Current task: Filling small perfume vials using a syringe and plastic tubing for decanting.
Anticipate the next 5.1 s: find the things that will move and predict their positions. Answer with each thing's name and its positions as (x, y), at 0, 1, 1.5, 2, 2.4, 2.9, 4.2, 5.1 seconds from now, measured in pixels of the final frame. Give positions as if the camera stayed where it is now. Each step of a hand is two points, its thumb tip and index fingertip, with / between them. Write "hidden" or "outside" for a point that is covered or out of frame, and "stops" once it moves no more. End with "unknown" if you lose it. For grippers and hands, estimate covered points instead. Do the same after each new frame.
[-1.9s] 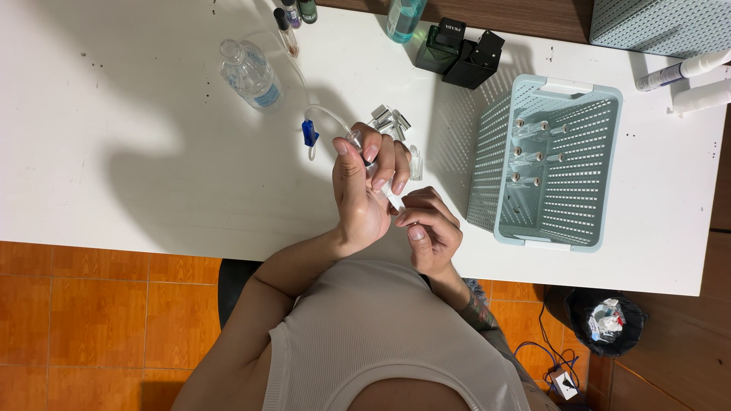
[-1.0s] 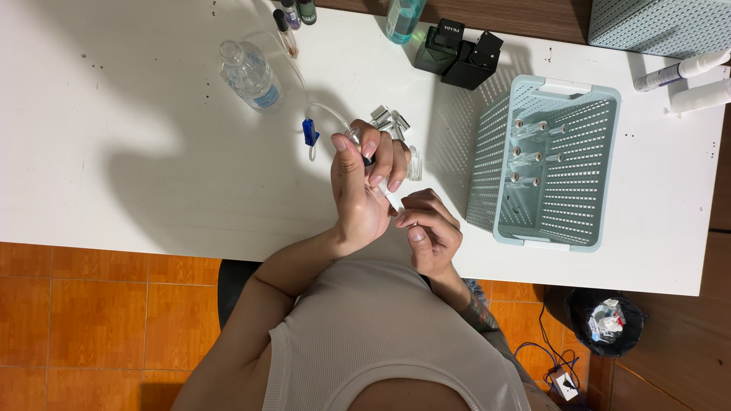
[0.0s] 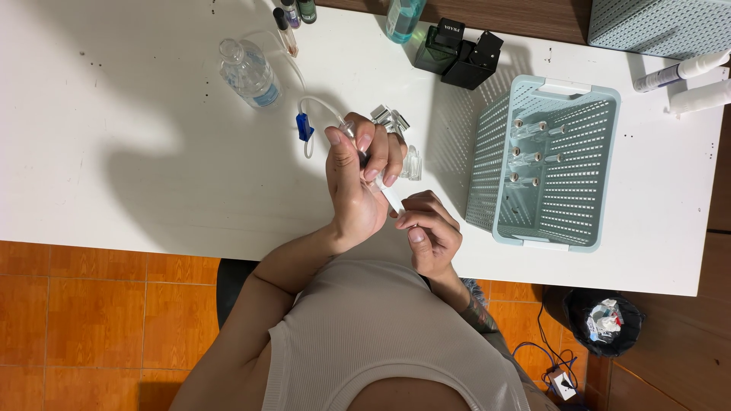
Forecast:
clear plastic syringe: (371, 169) (372, 170) (370, 171) (386, 173) (389, 176) (391, 191) (386, 188) (376, 180)
clear tubing with blue clamp: (304, 127) (306, 126) (301, 125) (321, 122) (329, 116) (343, 114) (333, 122) (320, 118)
left hand: (329, 137)/(366, 155) (331, 135)/(367, 153) (325, 134)/(362, 150) (354, 155)/(399, 125) (366, 170)/(407, 168) (372, 174)/(405, 192) (362, 170)/(394, 190) (348, 162)/(381, 177)
right hand: (413, 230)/(398, 226) (412, 231)/(398, 227) (416, 233)/(399, 230) (410, 230)/(405, 226) (407, 234)/(407, 230) (401, 250)/(410, 224) (400, 245)/(403, 222) (399, 243)/(398, 242)

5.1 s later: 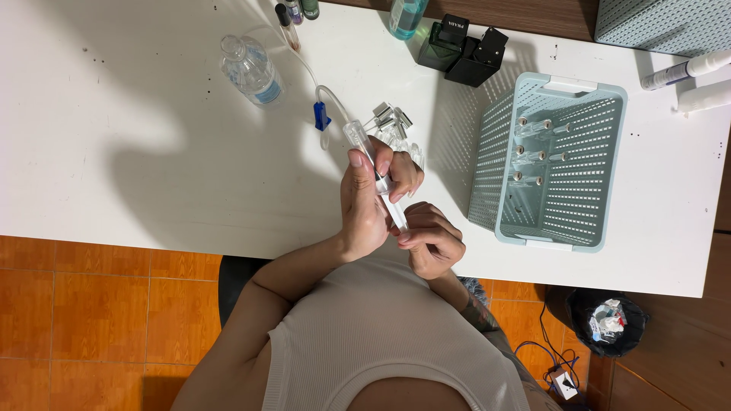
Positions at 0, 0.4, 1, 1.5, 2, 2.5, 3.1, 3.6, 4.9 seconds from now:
clear plastic syringe: (378, 178) (376, 175) (381, 174) (440, 164) (524, 153) (495, 116) (486, 126) (490, 119) (416, 180)
clear tubing with blue clamp: (322, 115) (319, 114) (319, 112) (347, 151) (390, 175) (408, 199) (395, 222) (387, 229) (378, 195)
left hand: (350, 159)/(384, 175) (346, 153)/(381, 169) (349, 149)/(383, 165) (388, 161)/(391, 141) (433, 199)/(425, 177) (423, 179)/(436, 175) (410, 196)/(420, 208) (400, 207)/(411, 219) (369, 185)/(384, 168)
right hand: (401, 241)/(400, 241) (400, 241)/(399, 242) (408, 242)/(405, 241) (436, 222)/(482, 163) (501, 170)/(500, 121) (491, 138)/(459, 120) (476, 146)/(456, 143) (480, 138)/(459, 144) (383, 199)/(374, 178)

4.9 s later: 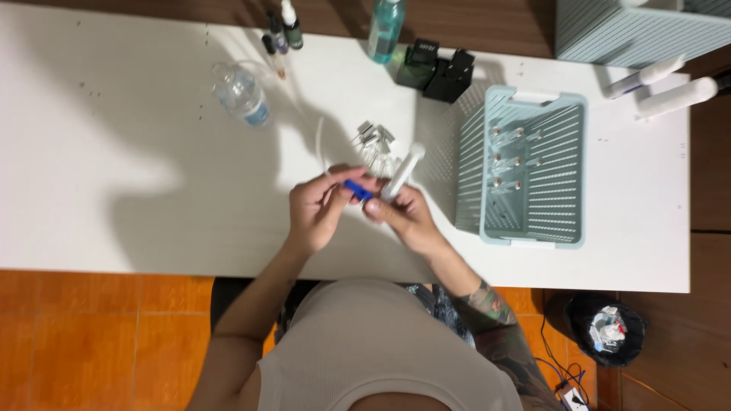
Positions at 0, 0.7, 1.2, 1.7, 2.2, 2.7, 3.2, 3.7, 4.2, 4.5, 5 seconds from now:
clear plastic syringe: (396, 183) (391, 213) (386, 212) (446, 209) (431, 216) (419, 229) (408, 232) (403, 236) (400, 231) (420, 225) (442, 221)
clear tubing with blue clamp: (358, 191) (364, 233) (361, 230) (281, 184) (331, 166) (299, 191) stops
small clear glass vial: hidden (367, 157) (367, 157) (367, 157) (367, 157) (367, 157) (367, 157) (366, 154) (367, 161) (364, 172) (363, 179)
left hand: (351, 187)/(365, 172) (369, 237)/(365, 234) (370, 228)/(366, 234) (302, 173)/(301, 168) (350, 177)/(340, 162) (383, 158)/(370, 149) (387, 149)/(369, 146) (374, 153)/(367, 145) (363, 165)/(362, 142) (354, 169)/(368, 153) (358, 186)/(374, 169)
right hand: (367, 203)/(357, 184) (363, 238)/(370, 222) (371, 235)/(367, 224) (429, 209)/(424, 199) (426, 246)/(426, 198) (449, 292)/(414, 208) (418, 302)/(398, 210) (417, 304)/(392, 214) (418, 300)/(390, 215) (437, 301)/(412, 214) (493, 293)/(431, 207)

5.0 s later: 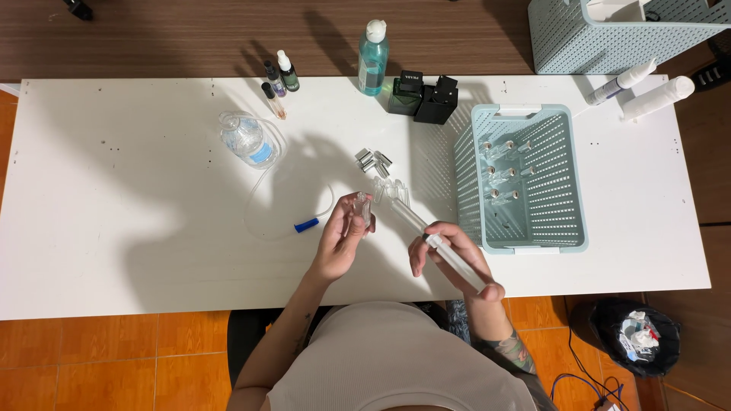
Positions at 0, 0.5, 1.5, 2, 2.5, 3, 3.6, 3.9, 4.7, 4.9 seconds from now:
clear plastic syringe: (439, 243) (460, 227) (458, 208) (453, 213) (448, 214) (446, 214) (445, 214) (445, 213) (443, 209) (442, 208)
small clear glass vial: (363, 209) (368, 211) (377, 199) (374, 203) stops
left hand: (357, 217)/(371, 200) (376, 220)/(370, 200) (385, 205)/(375, 190) (384, 209)/(374, 191) stops
right hand: (494, 309)/(427, 230) (530, 291)/(457, 215) (550, 222)/(450, 202) (543, 231)/(439, 203) (531, 224)/(431, 203) (523, 223)/(427, 203) (519, 224)/(428, 204) (518, 223)/(427, 203) (517, 212)/(431, 201) (518, 210)/(431, 201)

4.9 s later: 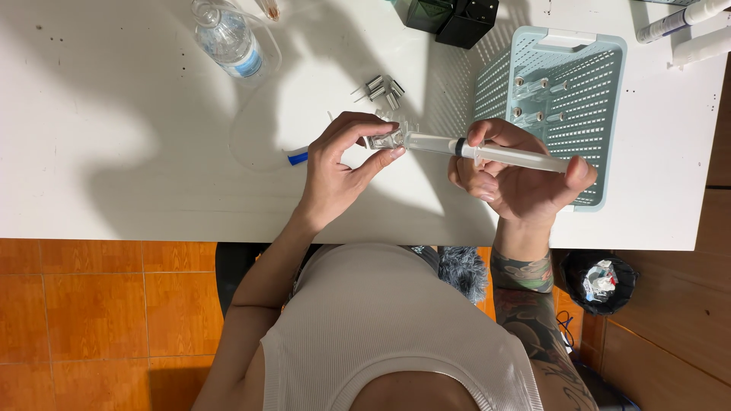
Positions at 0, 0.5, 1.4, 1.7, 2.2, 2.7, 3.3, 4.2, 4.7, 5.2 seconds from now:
clear plastic syringe: (481, 152) (474, 152) (472, 153) (470, 153) (469, 153) (468, 153) (466, 153) (464, 151) (491, 122) hidden
small clear glass vial: (385, 138) (384, 139) (382, 142) (381, 142) (380, 143) (380, 143) (379, 143) (380, 142) (361, 138) (342, 166)
left hand: (400, 150)/(392, 126) (399, 149)/(392, 126) (398, 152)/(389, 129) (396, 152)/(388, 131) (395, 152)/(387, 131) (395, 153)/(387, 130) (395, 152)/(386, 131) (395, 152)/(387, 129) (373, 148)/(364, 127) (355, 177)/(344, 159)
right hand: (585, 164)/(466, 141) (576, 163)/(469, 141) (572, 165)/(469, 142) (566, 164)/(467, 141) (562, 164)/(467, 142) (558, 163)/(465, 143) (557, 159)/(466, 142) (548, 155)/(464, 140) (593, 121)/(496, 123) outside

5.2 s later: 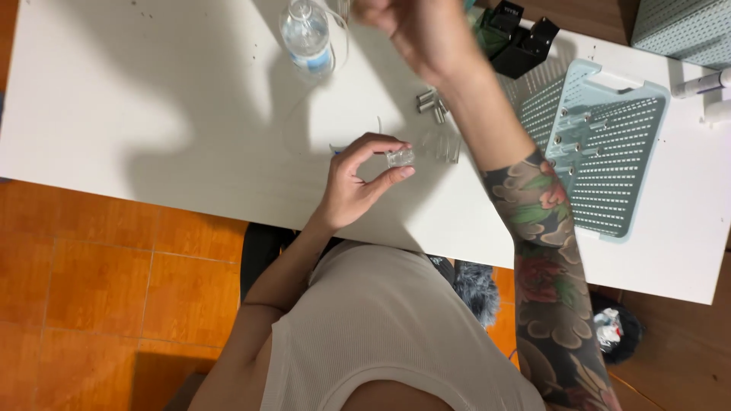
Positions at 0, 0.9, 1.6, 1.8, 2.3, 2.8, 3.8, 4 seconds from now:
clear plastic syringe: hidden hidden hidden hidden (476, 171) (498, 169) (497, 147) (497, 147)
small clear glass vial: (400, 158) (387, 153) (390, 149) (384, 150) (374, 154) (382, 153) (393, 145) (395, 146)
left hand: (410, 170)/(403, 152) (396, 162)/(390, 146) (395, 160)/(388, 142) (389, 160)/(381, 143) (384, 165)/(372, 147) (392, 164)/(383, 145) (402, 157)/(394, 139) (403, 159)/(395, 141)
right hand: outside outside outside outside (461, 173)/(460, 157) (478, 186)/(480, 172) (465, 179)/(476, 156) (446, 162)/(467, 139)

